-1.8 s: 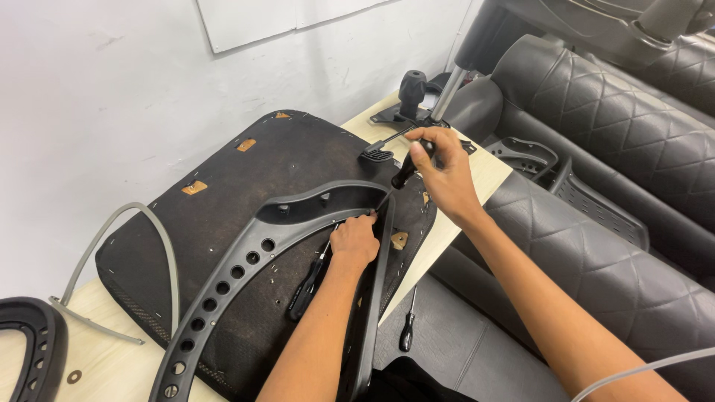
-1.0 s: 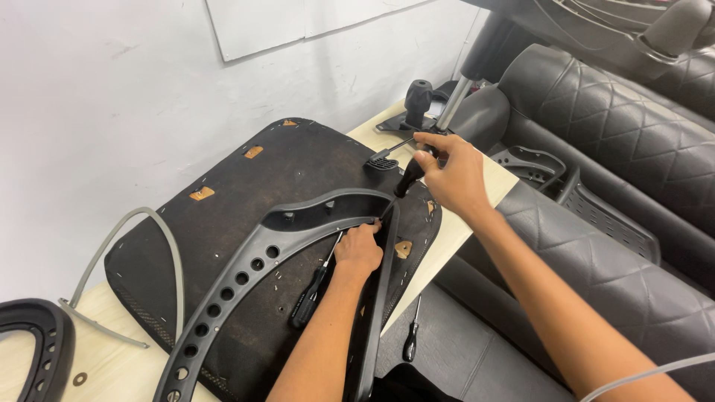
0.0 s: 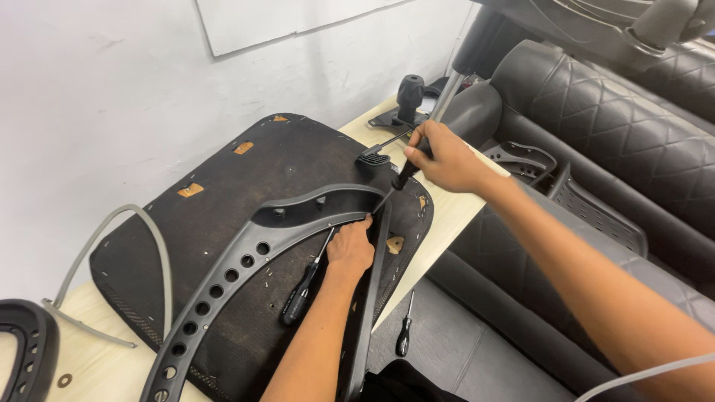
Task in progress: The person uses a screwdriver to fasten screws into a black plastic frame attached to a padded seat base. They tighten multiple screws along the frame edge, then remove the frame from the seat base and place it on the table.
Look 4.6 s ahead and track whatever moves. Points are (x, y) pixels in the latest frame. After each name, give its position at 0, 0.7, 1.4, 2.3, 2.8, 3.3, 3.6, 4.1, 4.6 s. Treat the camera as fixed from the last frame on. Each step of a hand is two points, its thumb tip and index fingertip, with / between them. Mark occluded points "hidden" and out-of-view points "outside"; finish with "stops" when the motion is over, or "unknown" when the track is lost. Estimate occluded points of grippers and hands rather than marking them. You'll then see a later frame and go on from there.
left hand: (359, 245)/(369, 212) (358, 244)/(370, 214) (363, 250)/(371, 214) (357, 253)/(371, 213) (361, 252)/(371, 214) (360, 263)/(371, 214) stops
right hand: (404, 156)/(412, 142) (410, 143)/(410, 128) (407, 142)/(400, 124) (411, 137)/(405, 124) (407, 141)/(394, 125) (401, 140)/(381, 130) (421, 121)/(410, 156) (411, 129)/(411, 159) (405, 123)/(405, 158)

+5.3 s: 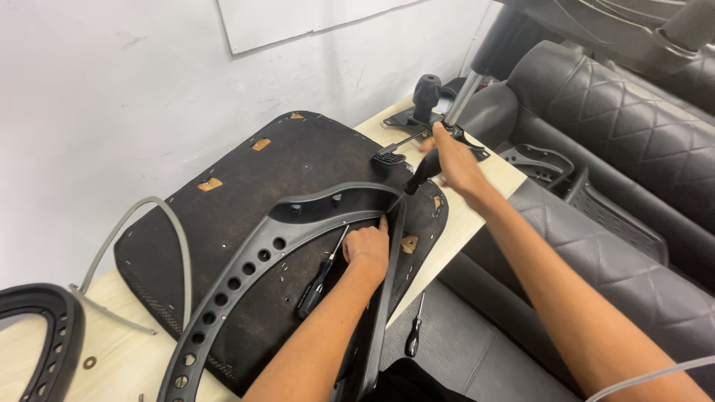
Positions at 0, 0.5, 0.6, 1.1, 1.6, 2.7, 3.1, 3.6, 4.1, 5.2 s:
left hand: (370, 261)/(381, 212) (374, 254)/(381, 211) (373, 257)/(380, 213) (373, 259)/(382, 213) (372, 258)/(381, 211) (373, 256)/(381, 211) (372, 252)/(383, 210) (376, 234)/(378, 207) (376, 237)/(379, 218) (376, 251)/(384, 211)
right hand: (438, 126)/(425, 156) (426, 167)/(432, 164) (423, 162)/(420, 146) (436, 148)/(445, 128) (447, 144)/(440, 131) (439, 140)/(429, 127) (433, 155)/(437, 134) (431, 155)/(435, 138) (444, 131)/(432, 145) (424, 112)/(418, 145)

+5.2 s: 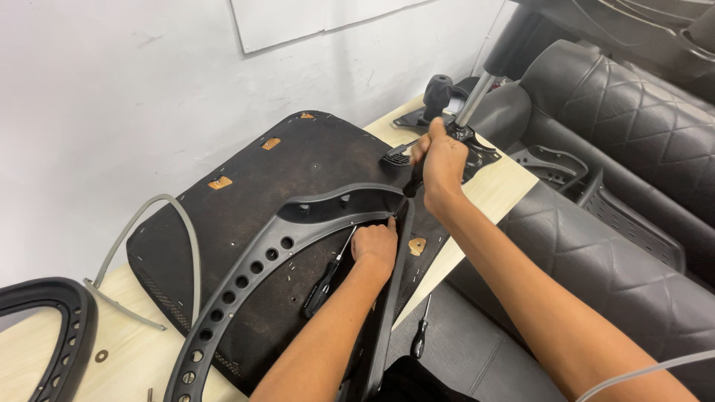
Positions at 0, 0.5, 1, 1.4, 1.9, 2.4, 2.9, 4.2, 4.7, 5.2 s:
large black-handled screwdriver: (414, 182) (420, 184) (426, 187) (432, 185) (428, 182) (418, 178) (423, 182) (419, 184) (418, 183) (415, 177)
left hand: (380, 254)/(390, 213) (380, 250)/(389, 213) (380, 250)/(387, 215) (383, 261)/(379, 248) (407, 276)/(389, 254) (410, 277)/(388, 247) (409, 269)/(385, 243) (407, 273)/(383, 239) stops
right hand: (433, 116)/(426, 149) (454, 119)/(433, 152) (458, 130)/(445, 154) (467, 123)/(448, 143) (462, 123)/(447, 143) (434, 126)/(425, 141) (452, 132)/(438, 149) (431, 122)/(429, 155) (420, 126)/(426, 153) (420, 122)/(416, 143)

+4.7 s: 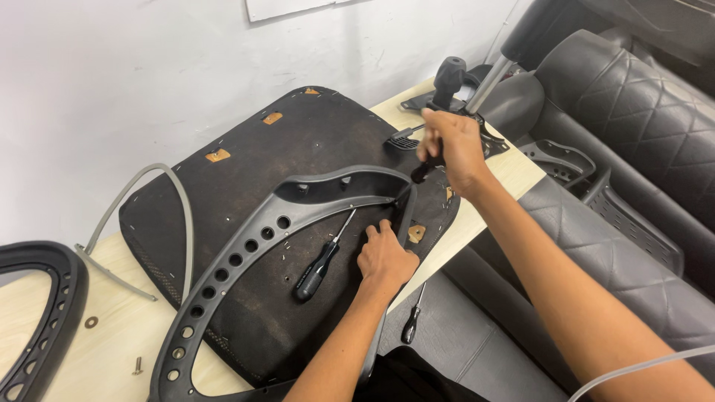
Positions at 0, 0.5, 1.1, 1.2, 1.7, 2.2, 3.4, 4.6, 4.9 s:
right hand: (432, 109)/(435, 138) (431, 105)/(425, 128) (434, 155)/(426, 137) (428, 130)/(432, 107) (455, 127)/(441, 116) (443, 130)/(436, 121) (455, 140)/(449, 117) (442, 134)/(446, 120) (431, 136)/(434, 121)

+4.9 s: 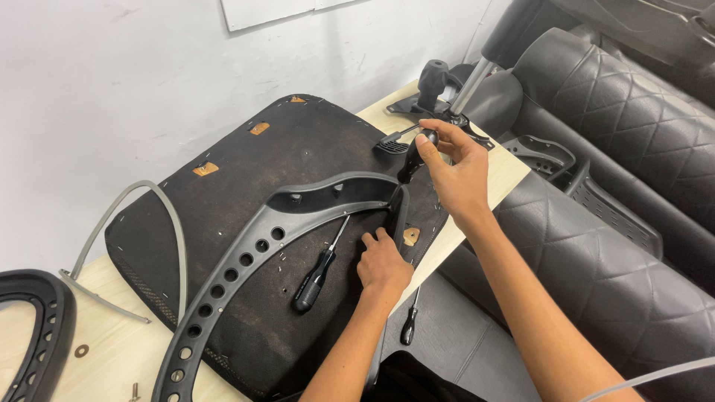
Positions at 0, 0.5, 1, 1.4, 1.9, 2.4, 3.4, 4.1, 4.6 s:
large black-handled screwdriver: (409, 169) (417, 171) (417, 169) (418, 170) (417, 172) (425, 172) (418, 168) (420, 169) (427, 172)
left hand: (401, 273)/(377, 238) (402, 272)/(378, 238) (402, 272)/(377, 237) (403, 270)/(378, 237) (410, 254)/(384, 188) (405, 247)/(376, 194) (404, 250)/(380, 199) (407, 250)/(381, 203) (408, 235)/(380, 202)
right hand: (421, 139)/(423, 124) (424, 139)/(433, 126) (438, 141)/(437, 117) (432, 137)/(436, 120) (436, 147)/(437, 129) (441, 149)/(445, 127) (438, 147)/(427, 124) (444, 136)/(439, 126) (457, 135)/(444, 125)

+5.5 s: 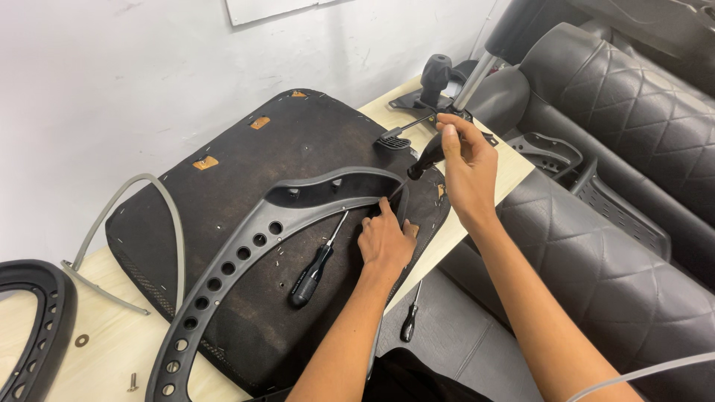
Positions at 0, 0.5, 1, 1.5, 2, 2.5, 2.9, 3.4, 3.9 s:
right hand: (446, 130)/(438, 120) (446, 137)/(435, 114) (442, 132)/(436, 112) (438, 132)/(435, 111) (430, 136)/(433, 120) (432, 136)/(432, 121) (429, 142)/(427, 122) (425, 139)/(422, 119) (433, 134)/(430, 116)

